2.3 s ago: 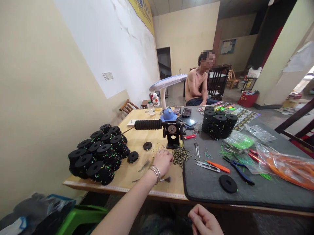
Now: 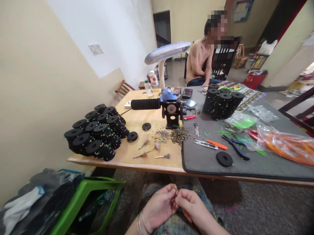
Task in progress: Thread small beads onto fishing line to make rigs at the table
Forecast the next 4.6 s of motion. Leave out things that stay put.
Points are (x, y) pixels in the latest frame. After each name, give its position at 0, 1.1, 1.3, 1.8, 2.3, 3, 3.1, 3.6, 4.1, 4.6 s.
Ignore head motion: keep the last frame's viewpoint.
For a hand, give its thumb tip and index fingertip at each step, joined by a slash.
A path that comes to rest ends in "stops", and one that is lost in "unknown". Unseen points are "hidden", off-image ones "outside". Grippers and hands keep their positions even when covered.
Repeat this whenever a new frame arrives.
small metal rig fitting on fishing line: hidden hidden hidden hidden hidden (187, 187) (191, 185) (200, 166) (198, 161) (200, 160)
left hand: (176, 190)/(175, 189) (177, 192)/(176, 192) (178, 193)/(176, 191) (179, 192)/(176, 194) (175, 183)/(175, 190) (160, 178)/(155, 182) (158, 179)/(153, 183) (153, 173)/(149, 177) (156, 168)/(157, 174) (168, 176)/(169, 182)
right hand: (174, 197)/(178, 204) (175, 192)/(178, 202) (175, 192)/(178, 202) (175, 192)/(178, 200) (176, 193)/(179, 202) (190, 186)/(186, 189) (192, 183)/(187, 184) (201, 166)/(197, 165) (202, 161)/(198, 156) (168, 183)/(162, 177)

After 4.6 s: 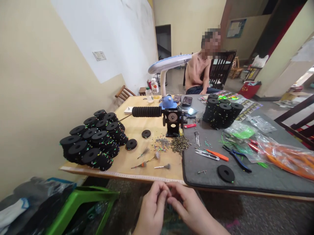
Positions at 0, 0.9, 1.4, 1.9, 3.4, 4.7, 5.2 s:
dark grey bead bundle with white stem: (165, 166) (165, 166) (168, 172) (176, 200) (172, 199) (174, 200) (177, 201)
left hand: (169, 191)/(170, 197) (166, 179)/(168, 172) (169, 176)/(171, 174) (180, 198)/(177, 201) (179, 195)/(176, 199) (183, 199)/(178, 204) (182, 202)/(181, 208)
right hand: (168, 199)/(163, 191) (182, 186)/(183, 193) (186, 185)/(185, 191) (179, 191)/(180, 198) (180, 195)/(181, 205) (178, 194)/(181, 201) (180, 194)/(183, 199)

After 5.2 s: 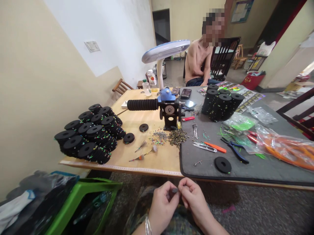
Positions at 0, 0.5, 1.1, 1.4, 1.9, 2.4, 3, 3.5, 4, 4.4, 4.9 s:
dark grey bead bundle with white stem: (174, 191) (177, 193) (175, 192) (173, 190) (167, 184) (162, 181) (164, 186) (159, 183) (160, 190) stops
left hand: (179, 192)/(178, 197) (179, 194)/(179, 199) (178, 194)/(178, 196) (178, 193)/(178, 196) (176, 185)/(177, 187) (167, 177)/(169, 178) (176, 186)/(175, 182) (170, 179)/(170, 185) (170, 186)/(172, 191) stops
right hand: (177, 184)/(180, 189) (180, 183)/(182, 187) (184, 179)/(184, 185) (181, 182)/(181, 187) (179, 191)/(179, 195) (184, 194)/(185, 199) (186, 187)/(189, 193) (185, 187)/(184, 194) (173, 191)/(171, 175) (174, 190)/(176, 197) (178, 181)/(175, 173)

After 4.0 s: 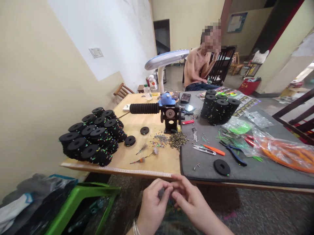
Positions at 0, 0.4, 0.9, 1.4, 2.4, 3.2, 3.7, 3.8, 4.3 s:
dark grey bead bundle with white stem: (161, 191) (161, 189) (161, 190) (161, 189) (172, 195) (172, 193) (169, 189) stops
left hand: (171, 187)/(173, 192) (173, 188)/(172, 194) (172, 186)/(172, 193) (173, 187)/(172, 195) (180, 192)/(172, 197) (180, 190)/(176, 194) (176, 187)/(174, 192) stops
right hand: (174, 192)/(171, 177) (175, 192)/(176, 199) (179, 182)/(175, 175) (174, 192)/(173, 196) (174, 188)/(177, 194) (176, 186)/(179, 192) (175, 190)/(179, 197) stops

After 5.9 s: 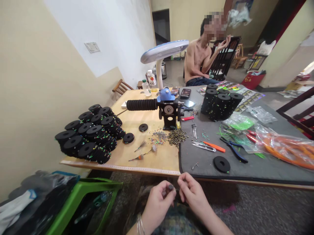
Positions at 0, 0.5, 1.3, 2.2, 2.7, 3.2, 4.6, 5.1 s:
dark grey bead bundle with white stem: (170, 188) (170, 189) (157, 178) (159, 181) (158, 192) (155, 192) hidden (162, 157)
pale translucent bead bundle: (154, 149) (154, 149) (154, 149) (154, 149) (154, 149) (154, 149) (159, 154) (167, 190)
left hand: (176, 191)/(174, 194) (175, 191)/(175, 195) (165, 176)/(166, 177) (171, 176)/(169, 184) (168, 187)/(169, 190) (166, 189)/(166, 196) (158, 159)/(159, 153) (177, 193)/(173, 195)
right hand: (178, 178)/(179, 185) (176, 179)/(178, 186) (182, 187)/(182, 192) (183, 180)/(179, 183) (172, 190)/(170, 173) (170, 193)/(168, 197) (184, 176)/(185, 183) (174, 187)/(176, 192)

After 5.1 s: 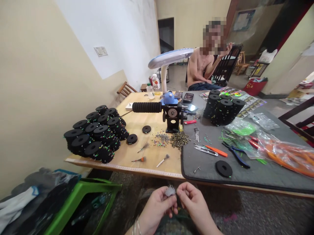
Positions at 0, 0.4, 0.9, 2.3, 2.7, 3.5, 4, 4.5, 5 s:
pale translucent bead bundle: (170, 192) (171, 192) (167, 187) (168, 191) (169, 193) (170, 192) (167, 193) (154, 184) (144, 177)
left hand: (179, 195)/(175, 198) (181, 195)/(176, 199) (174, 190)/(171, 193) (171, 193)/(172, 196) (171, 195)/(173, 197) (175, 196)/(175, 200) (175, 191)/(175, 195) (165, 186)/(162, 190) (154, 177)/(153, 180)
right hand: (177, 188)/(178, 194) (175, 189)/(178, 195) (176, 191)/(179, 198) (174, 190)/(178, 198) (175, 188)/(179, 196) (182, 182)/(183, 190) (175, 191)/(176, 195) (185, 176)/(185, 181) (193, 163)/(192, 166)

